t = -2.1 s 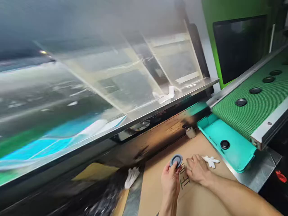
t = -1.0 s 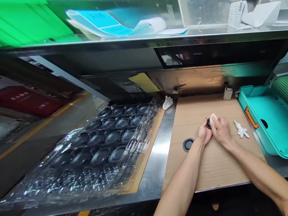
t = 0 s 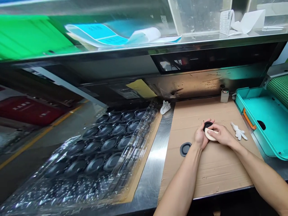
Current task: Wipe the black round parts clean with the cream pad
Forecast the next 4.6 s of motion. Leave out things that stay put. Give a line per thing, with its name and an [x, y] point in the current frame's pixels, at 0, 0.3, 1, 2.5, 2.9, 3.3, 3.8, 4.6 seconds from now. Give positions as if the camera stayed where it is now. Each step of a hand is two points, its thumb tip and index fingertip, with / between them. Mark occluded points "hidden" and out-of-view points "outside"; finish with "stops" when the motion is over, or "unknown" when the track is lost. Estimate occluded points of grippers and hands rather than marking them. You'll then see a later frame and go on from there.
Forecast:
cream half-round pad: [210, 134] [212, 128] [215, 122] [214, 123] [209, 130] [215, 131] [214, 125] [223, 124]
left hand: [205, 121]/[211, 120] [205, 121]/[211, 120] [206, 122]/[212, 120] [208, 122]/[212, 121] [205, 122]/[210, 121] [207, 121]/[211, 120] [206, 121]/[210, 120] [199, 120]/[205, 118]
right hand: [210, 130]/[209, 129] [212, 127]/[210, 124] [213, 125]/[214, 119] [214, 123]/[218, 117] [212, 127]/[213, 121] [212, 127]/[212, 126] [213, 125]/[213, 123] [228, 117]/[229, 113]

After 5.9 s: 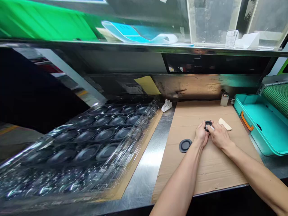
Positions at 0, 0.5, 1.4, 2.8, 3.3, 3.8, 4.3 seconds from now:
white cloth glove: [212, 125] [223, 117] [227, 93] [209, 129] [212, 125] [212, 123] [213, 126]
right hand: [211, 130]/[207, 125] [223, 119]/[221, 115] [229, 94]/[226, 93] [211, 128]/[209, 129] [212, 127]/[210, 129] [213, 126]/[212, 127] [214, 128]/[213, 128]

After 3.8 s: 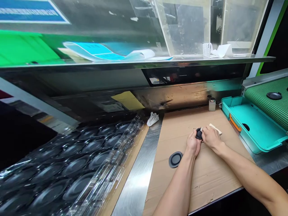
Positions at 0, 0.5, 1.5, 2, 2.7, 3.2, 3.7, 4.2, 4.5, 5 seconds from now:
black round plastic part: [199, 134] [198, 133] [197, 131] [197, 132] [192, 131] [196, 132] [202, 137] stops
cream half-round pad: [216, 128] [216, 128] [197, 135] [212, 122] [211, 126] stops
white cloth glove: [202, 130] [203, 132] [221, 142] hidden hidden [216, 139] hidden hidden hidden [214, 142]
left hand: [196, 128]/[200, 128] [193, 128]/[197, 126] [191, 129]/[196, 126] [191, 129]/[197, 126] [184, 126]/[196, 125] [187, 126]/[200, 128] [197, 126]/[206, 132] [199, 127]/[206, 134] [201, 129]/[206, 139] [199, 130]/[206, 138]
right hand: [203, 132]/[202, 133] [204, 134]/[203, 134] [198, 135]/[196, 130] [210, 125]/[212, 117] [211, 127]/[212, 121] [210, 135]/[213, 138] [204, 131]/[203, 132] [203, 132]/[203, 134] [205, 134]/[205, 137] [207, 132]/[207, 136]

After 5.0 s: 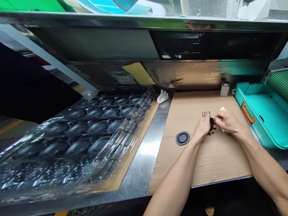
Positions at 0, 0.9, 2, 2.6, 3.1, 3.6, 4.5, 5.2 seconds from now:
black round plastic part: [212, 124] [211, 124] [210, 124] [210, 125] [203, 120] [203, 120] [212, 124] [211, 124]
white cloth glove: [224, 129] hidden hidden hidden [225, 113] [223, 114] hidden hidden
left hand: [208, 114]/[214, 124] [208, 113]/[214, 122] [207, 114]/[215, 123] [207, 114]/[214, 123] [201, 117]/[209, 115] [200, 117]/[210, 116] [207, 113]/[213, 121] [207, 113]/[214, 119]
right hand: [217, 118]/[217, 122] [212, 118]/[212, 120] [212, 120]/[211, 120] [212, 120]/[211, 121] [219, 111]/[218, 112] [218, 112]/[216, 113] [212, 119]/[211, 120] [214, 116]/[212, 117]

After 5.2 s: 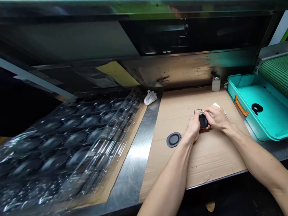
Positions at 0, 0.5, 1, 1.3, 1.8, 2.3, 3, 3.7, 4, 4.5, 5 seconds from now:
black round plastic part: [203, 121] [204, 114] [197, 112] [197, 117] [198, 118] [204, 121] [204, 122] [195, 116] [197, 111] stops
cream half-round pad: [218, 106] [218, 106] [218, 106] [218, 106] [218, 106] [218, 106] [218, 106] [218, 106] [216, 107] [215, 94] [212, 105]
white cloth glove: hidden [223, 105] [221, 105] [221, 106] [218, 107] hidden hidden hidden hidden [237, 116] [237, 116]
left hand: [199, 110]/[207, 115] [214, 117]/[198, 101] [199, 107]/[196, 103] [192, 112]/[203, 110] [192, 113]/[203, 112] [198, 109]/[208, 118] [197, 108]/[207, 118] [189, 108]/[203, 110] [207, 112]/[190, 101] [209, 114]/[190, 98] [205, 112]/[193, 101]
right hand: [206, 112]/[204, 114] [218, 101]/[216, 102] [217, 102]/[215, 103] [217, 102]/[215, 103] [213, 105]/[211, 106] [205, 115]/[203, 116] [214, 112]/[212, 114] [216, 104]/[220, 113] [216, 109]/[219, 105] [215, 103]/[214, 96] [213, 111]/[212, 106]

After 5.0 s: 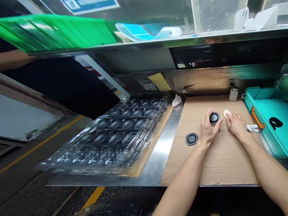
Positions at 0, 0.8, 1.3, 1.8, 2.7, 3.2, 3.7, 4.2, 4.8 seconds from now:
black round plastic part: [214, 118] [203, 113] [198, 112] stops
cream half-round pad: [227, 114] [232, 118] hidden hidden [212, 114] [213, 108] [223, 108] [223, 115] [218, 110]
black round plastic part: hidden outside outside [256, 102] [209, 123] [211, 123] [210, 125] [209, 122] [214, 123]
left hand: [221, 120]/[212, 109] [220, 98]/[215, 95] outside [264, 98]/[258, 98] [210, 116]/[214, 115] [209, 116]/[214, 115] [207, 115]/[211, 114] [206, 115]/[212, 115] [211, 116]/[217, 116]
right hand: [227, 120]/[227, 115] [220, 126]/[220, 125] unknown

